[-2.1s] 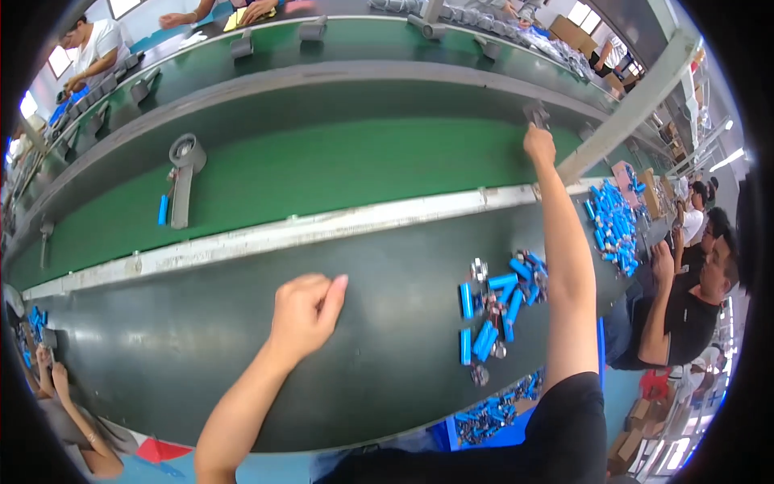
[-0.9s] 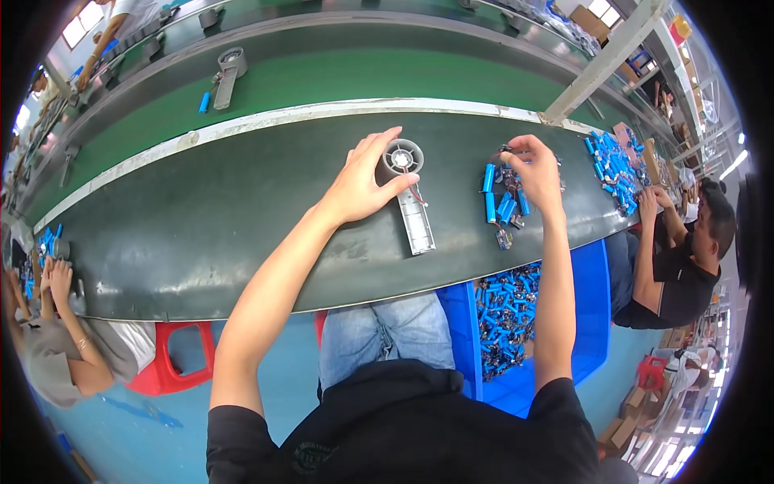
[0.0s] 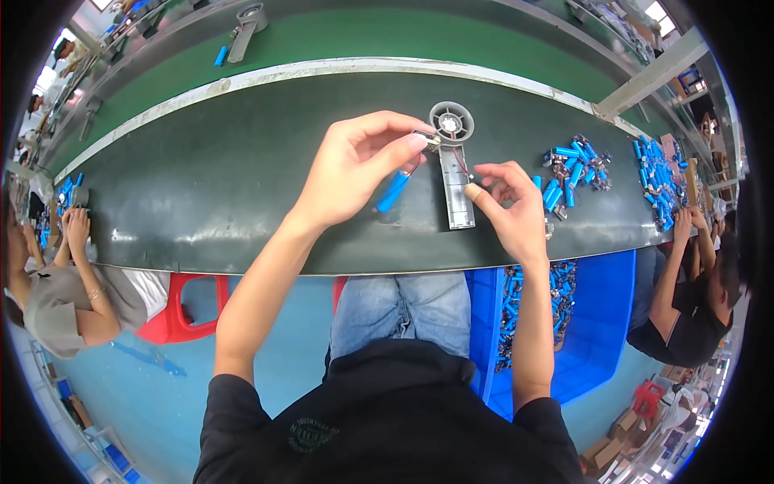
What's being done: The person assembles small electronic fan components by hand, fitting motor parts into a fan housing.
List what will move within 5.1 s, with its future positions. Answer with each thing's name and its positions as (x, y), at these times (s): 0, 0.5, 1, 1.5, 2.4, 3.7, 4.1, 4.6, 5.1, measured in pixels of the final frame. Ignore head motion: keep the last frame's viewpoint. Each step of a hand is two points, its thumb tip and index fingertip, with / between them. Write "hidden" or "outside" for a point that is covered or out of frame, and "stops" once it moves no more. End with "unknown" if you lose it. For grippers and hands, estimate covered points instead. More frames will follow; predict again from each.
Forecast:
gray handheld fan housing: (453, 157) (453, 157) (453, 157) (453, 157) (453, 157) (439, 119) (386, 21) (331, 22) (331, 22)
blue battery with circuit board: (395, 188) (408, 197) (409, 203) (415, 205) (415, 212) (404, 153) (361, 40) (303, 38) (303, 38)
left hand: (419, 141)/(432, 132) (424, 149)/(433, 137) (427, 165)/(436, 143) (423, 177)/(440, 151) (423, 174)/(439, 153) (403, 153)/(392, 90) (365, 32)/(338, 9) (411, 70)/(411, 48) (445, 114)/(448, 100)
right hand: (472, 191)/(476, 173) (447, 163)/(447, 155) (449, 163)/(450, 153) (450, 164)/(452, 158) (451, 165)/(455, 160) (454, 149)/(451, 157) (392, 30)/(401, 38) (558, 182)/(552, 182) (637, 205)/(647, 193)

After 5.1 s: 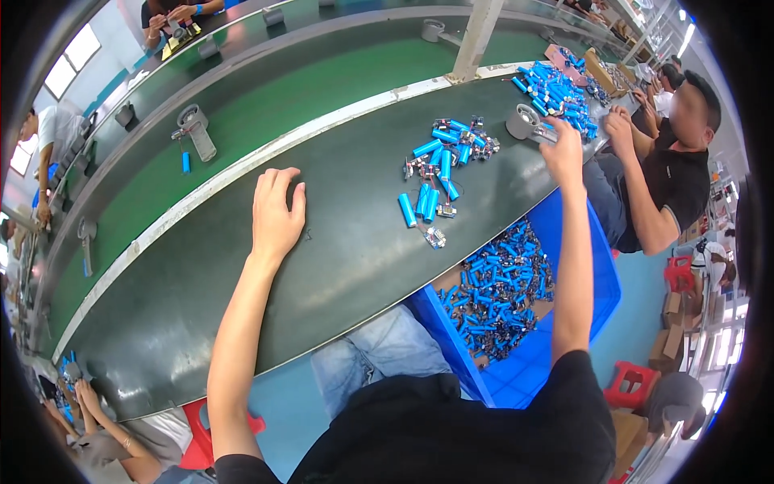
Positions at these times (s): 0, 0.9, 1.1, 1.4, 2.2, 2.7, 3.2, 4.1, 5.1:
gray fan housing with fitted board and battery: (530, 125) (324, 189) (278, 215) (282, 237) (293, 244) (300, 243) (296, 242) (290, 249) (296, 235)
left hand: (298, 186)/(294, 173) (333, 206)/(346, 205) (273, 222)/(293, 235) (270, 236)/(290, 255) (276, 240)/(299, 260) (290, 243)/(307, 257) (289, 245)/(289, 251) (289, 248)/(288, 251) (296, 253)/(299, 251)
right hand: (541, 140)/(546, 120) (347, 228)/(348, 191) (330, 228)/(314, 204) (295, 233)/(284, 219) (317, 244)/(310, 240) (320, 232)/(311, 226) (310, 228)/(303, 221) (306, 238)/(294, 235) (326, 223)/(303, 225)

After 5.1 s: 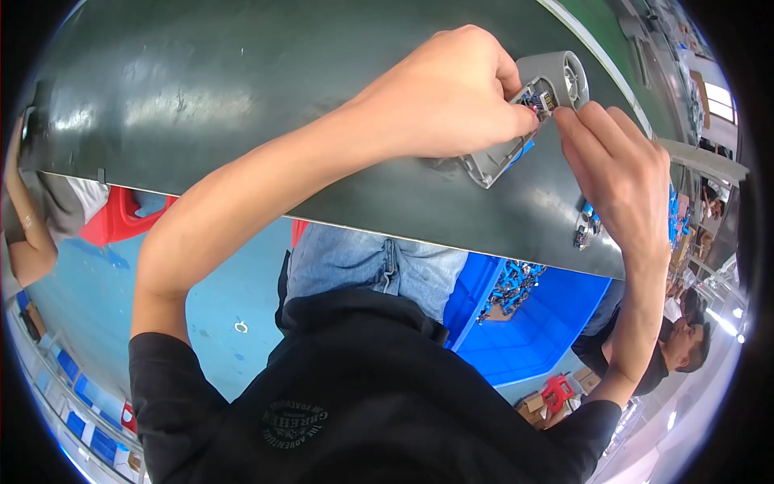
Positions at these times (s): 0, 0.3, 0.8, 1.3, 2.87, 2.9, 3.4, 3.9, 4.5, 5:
left hand: (521, 122)/(504, 116) (529, 127)/(510, 118) (522, 123)/(506, 114) (532, 125)/(512, 111) (529, 111)/(507, 117) (530, 112)/(507, 117) (524, 111)/(504, 114) (525, 109)/(503, 119) (523, 88)/(495, 107) (527, 95)/(509, 114)
right hand: (575, 140)/(567, 117) (582, 141)/(572, 122) (586, 125)/(576, 107) (589, 124)/(577, 107) (584, 131)/(574, 112) (584, 131)/(574, 111) (583, 123)/(573, 103) (574, 127)/(569, 110) (564, 115)/(553, 97) (568, 123)/(559, 103)

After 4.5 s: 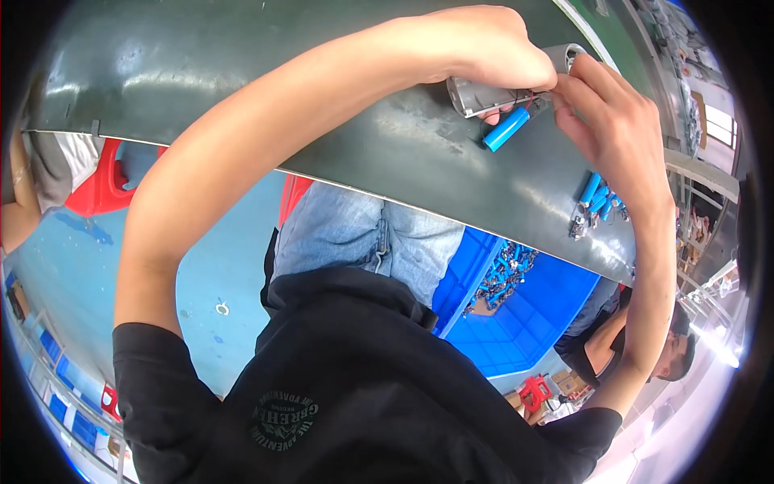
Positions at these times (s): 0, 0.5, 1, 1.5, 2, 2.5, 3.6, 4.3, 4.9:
gray fan housing with fitted board and battery: (535, 82) (541, 80) (586, 58) (581, 57) (603, 86) (610, 98) (605, 93) (581, 89) (582, 78)
left hand: (533, 73)/(503, 89) (537, 80)/(517, 97) (577, 61)/(567, 85) (576, 75)/(581, 87) (580, 109)/(590, 102) (580, 123)/(589, 106) (591, 113)/(580, 130) (561, 99)/(546, 118) (567, 91)/(555, 109)
right hand: (568, 104)/(560, 85) (572, 113)/(565, 92) (632, 101)/(631, 77) (580, 84)/(615, 66) (584, 108)/(640, 95) (583, 122)/(644, 105) (684, 132)/(634, 59) (647, 128)/(617, 71) (592, 127)/(618, 112)

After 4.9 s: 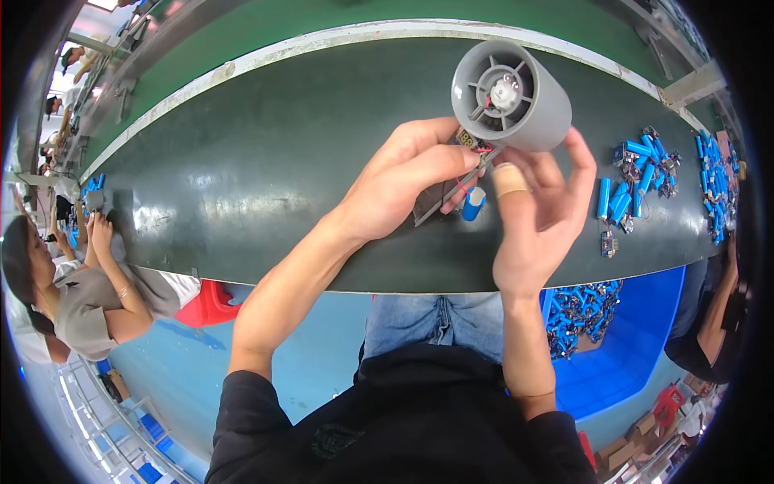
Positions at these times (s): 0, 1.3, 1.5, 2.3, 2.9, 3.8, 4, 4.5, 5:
gray fan housing with fitted board and battery: (493, 121) (535, 150) (539, 151) (542, 153) (545, 160) (516, 148) (516, 149) (517, 150) (521, 143)
left hand: (475, 151)/(490, 164) (487, 188)/(478, 169) (478, 189)/(486, 164) (483, 194)/(481, 173) (488, 198)/(483, 175) (493, 178)/(490, 201) (493, 181)/(490, 205) (496, 183)/(497, 205) (494, 186)/(509, 190)
right hand: (520, 163)/(558, 116) (511, 185)/(600, 129) (513, 188)/(600, 132) (514, 191)/(602, 135) (521, 191)/(603, 148) (595, 155)/(570, 96) (595, 154)/(570, 98) (591, 159)/(579, 97) (516, 192)/(600, 126)

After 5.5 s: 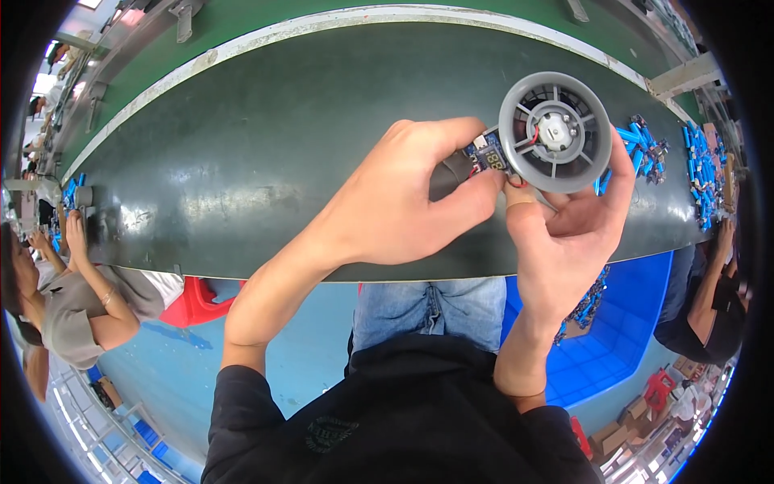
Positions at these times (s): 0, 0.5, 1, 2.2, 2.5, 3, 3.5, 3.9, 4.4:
gray fan housing with fitted board and battery: (535, 140) (552, 169) (554, 173) (562, 138) (570, 141) (564, 134) (563, 132) (571, 137) (577, 137)
left hand: (493, 181)/(491, 170) (476, 203)/(485, 179) (484, 205)/(478, 183) (497, 188)/(506, 127) (498, 180)/(510, 144) (492, 174)/(505, 141) (503, 175)/(503, 138) (503, 181)/(495, 125) (500, 180)/(510, 148)
right hand: (515, 178)/(594, 114) (516, 200)/(611, 134) (521, 196)/(611, 146) (621, 152)/(614, 113) (630, 172)/(624, 120) (607, 159)/(621, 112) (610, 151)/(621, 115) (633, 186)/(635, 119) unknown

